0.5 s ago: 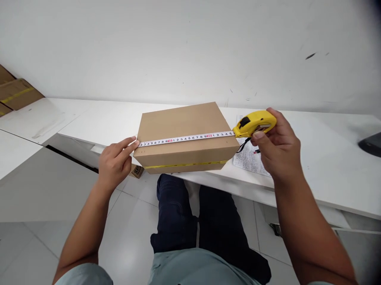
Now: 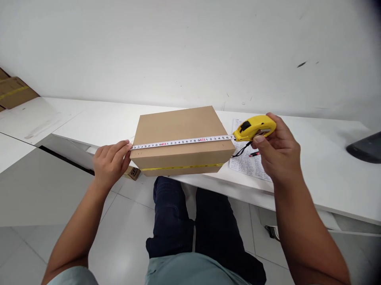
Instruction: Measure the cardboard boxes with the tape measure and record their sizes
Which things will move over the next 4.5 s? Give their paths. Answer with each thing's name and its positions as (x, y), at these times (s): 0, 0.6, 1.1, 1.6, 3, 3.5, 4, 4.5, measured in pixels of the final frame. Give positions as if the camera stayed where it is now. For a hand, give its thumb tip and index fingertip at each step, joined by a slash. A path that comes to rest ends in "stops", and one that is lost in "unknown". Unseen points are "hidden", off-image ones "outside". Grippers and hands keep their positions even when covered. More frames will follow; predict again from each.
yellow tape measure: (255, 128) (251, 130) (252, 129) (256, 126) (251, 131) (251, 130) (253, 128) (263, 140)
left hand: (128, 152)/(133, 144) (121, 157)/(134, 145) (124, 157)/(139, 145) (124, 153)/(138, 142) (126, 156)/(136, 145) (125, 152)/(133, 146) (122, 156)/(121, 144) (175, 197)/(185, 186)
right hand: (252, 138)/(265, 115) (247, 140)/(262, 117) (247, 140)/(262, 117) (251, 136)/(261, 112) (243, 145)/(263, 117) (246, 143)/(262, 117) (248, 141)/(264, 116) (261, 154)/(275, 130)

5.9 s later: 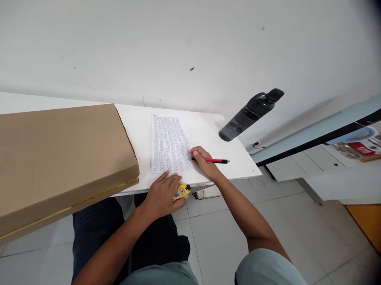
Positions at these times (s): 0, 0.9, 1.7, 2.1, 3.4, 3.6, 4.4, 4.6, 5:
yellow tape measure: (182, 192) (183, 191) (182, 191) (182, 192) (161, 262) outside (155, 154) (146, 155) (177, 206)
red and black pen: (213, 161) (211, 156) (211, 156) (211, 157) (107, 231) stops
left hand: (184, 194)/(183, 185) (184, 194)/(182, 185) (184, 194)/(181, 186) (184, 194)/(182, 186) outside/(160, 246) outside/(78, 274) outside outside unknown
right hand: (195, 149)/(190, 157) (192, 152)/(198, 161) (194, 152)/(200, 161) (194, 152)/(201, 161) (162, 233)/(157, 186) outside/(105, 260) (165, 151)/(167, 126) (155, 157)/(157, 130) (182, 192)/(179, 157)

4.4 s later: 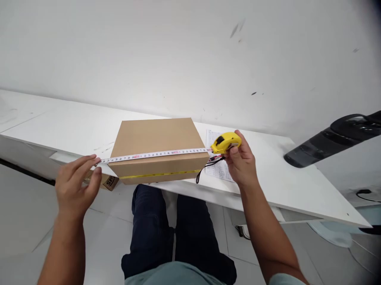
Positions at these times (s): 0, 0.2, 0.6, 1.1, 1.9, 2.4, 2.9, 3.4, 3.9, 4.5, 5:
cardboard box with yellow tape: (158, 149) (158, 149) (158, 149) (158, 149) (182, 145) (178, 144) (178, 144) (178, 144) (178, 144) (171, 135) (176, 146)
yellow tape measure: (226, 143) (220, 142) (251, 165) (222, 176) (247, 181) (213, 195) (227, 174) (251, 178) (221, 193) (190, 205) (217, 183)
left hand: (98, 165)/(96, 158) (114, 169)/(114, 159) (102, 198)/(98, 202) (212, 186)/(199, 160) (161, 163)/(169, 154) (184, 202)/(194, 201) (140, 149)/(148, 142) (145, 169)/(149, 170) (189, 204)/(174, 169) (134, 141)/(132, 137) (157, 182)/(141, 165)
right hand: (232, 145)/(232, 129) (223, 148)/(224, 131) (249, 169)/(248, 147) (227, 182)/(223, 172) (251, 186)/(245, 181) (223, 208)/(216, 184) (229, 186)/(243, 167) (255, 189)/(256, 167) (228, 191)/(224, 173) (202, 197)/(178, 168) (228, 182)/(216, 162)

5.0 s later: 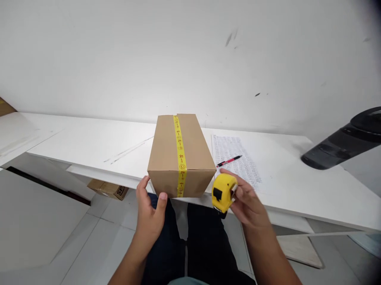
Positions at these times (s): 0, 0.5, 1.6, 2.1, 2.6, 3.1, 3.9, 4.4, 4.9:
cardboard box with yellow tape: (180, 155) (179, 153) (179, 153) (170, 147) (167, 144) (167, 138) stops
yellow tape measure: (224, 192) (233, 194) (230, 210) (200, 210) (204, 204) (215, 206) (238, 198) stops
red and black pen: (229, 161) (229, 161) (229, 161) (229, 161) (229, 161) (229, 161) (276, 170) (279, 166) (277, 166)
right hand: (235, 191)/(222, 170) (239, 201)/(248, 176) (249, 208)/(239, 188) (206, 195)/(196, 191) (217, 191)/(197, 190) (236, 199)/(208, 194) (263, 156)/(249, 167) (253, 162)/(258, 174) (253, 163)/(257, 174)

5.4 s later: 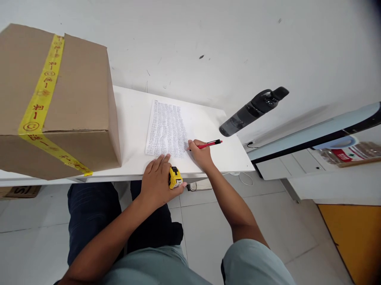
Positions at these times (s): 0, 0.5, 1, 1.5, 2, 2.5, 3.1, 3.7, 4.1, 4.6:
yellow tape measure: (175, 178) (175, 178) (176, 179) (175, 179) (167, 205) (128, 231) (141, 112) (137, 112) (122, 217) (178, 162)
red and black pen: (205, 145) (204, 144) (205, 146) (205, 146) (184, 158) stops
left hand: (183, 183)/(173, 167) (183, 184)/(174, 165) (184, 185)/(173, 167) (183, 184)/(173, 167) (184, 241)/(175, 185) (117, 266)/(108, 245) outside outside (71, 259)/(71, 255) (137, 164)/(113, 126)
right hand: (189, 141)/(190, 152) (189, 141)/(190, 151) (189, 141)/(191, 152) (191, 140)/(193, 151) (196, 142)/(194, 134) (118, 253)/(123, 217) (136, 119)/(160, 89) (133, 126)/(156, 94) (113, 243)/(122, 195) (170, 168)/(179, 161)

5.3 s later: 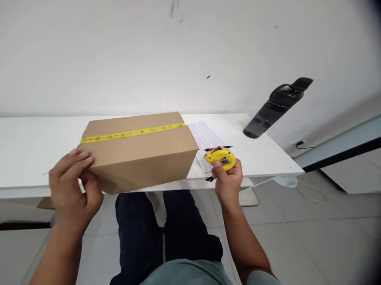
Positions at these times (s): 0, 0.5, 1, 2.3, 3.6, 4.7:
cardboard box with yellow tape: (138, 150) (130, 151) (130, 151) (130, 151) (145, 169) (143, 150)
yellow tape measure: (220, 158) (180, 196) (222, 126) (188, 186) (188, 212) (214, 139)
left hand: (94, 175)/(97, 156) (152, 209)/(146, 220) (54, 153)/(35, 154) (143, 220)/(130, 218) (89, 142)/(89, 141) (56, 183)/(24, 186)
right hand: (214, 160)/(224, 160) (177, 227)/(185, 173) (223, 134)/(239, 107) (188, 196)/(188, 171) (193, 226)/(179, 199) (213, 148)/(220, 130)

